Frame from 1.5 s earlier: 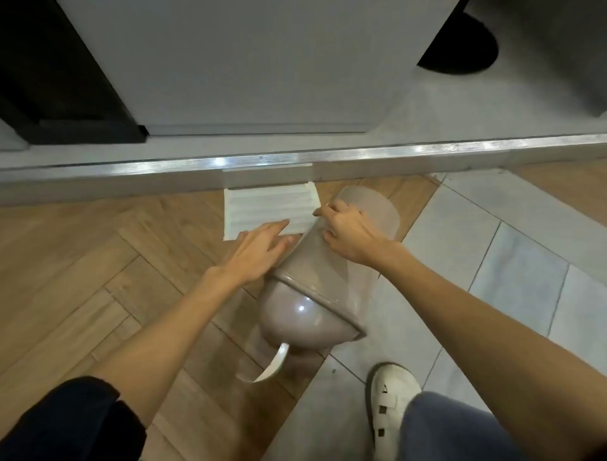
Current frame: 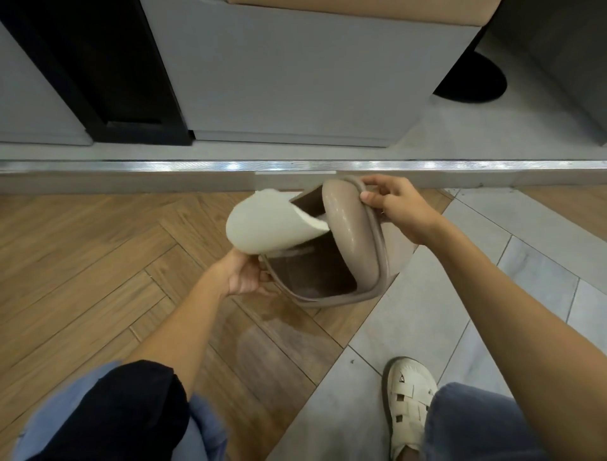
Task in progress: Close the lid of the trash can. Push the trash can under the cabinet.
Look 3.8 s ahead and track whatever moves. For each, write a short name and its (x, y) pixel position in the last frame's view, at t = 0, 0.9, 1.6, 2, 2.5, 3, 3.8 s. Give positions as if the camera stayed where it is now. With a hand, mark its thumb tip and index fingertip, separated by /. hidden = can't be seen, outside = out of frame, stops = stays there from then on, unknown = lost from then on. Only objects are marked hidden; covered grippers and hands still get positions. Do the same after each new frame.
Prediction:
beige trash can with white swing lid: (322, 245) (317, 240) (316, 232) (312, 199) (308, 170) (307, 155) (308, 153)
left hand: (265, 237)/(283, 257) (257, 195)/(274, 218) (273, 209)/(263, 204) (272, 173)/(263, 169) (271, 138)/(266, 142) (274, 118)/(269, 125) (275, 115)/(263, 122)
right hand: (362, 194)/(355, 183) (372, 210)/(355, 203) (371, 199)/(361, 197) (363, 160)/(355, 165) (354, 126)/(346, 138) (350, 111)/(342, 123) (352, 108)/(347, 116)

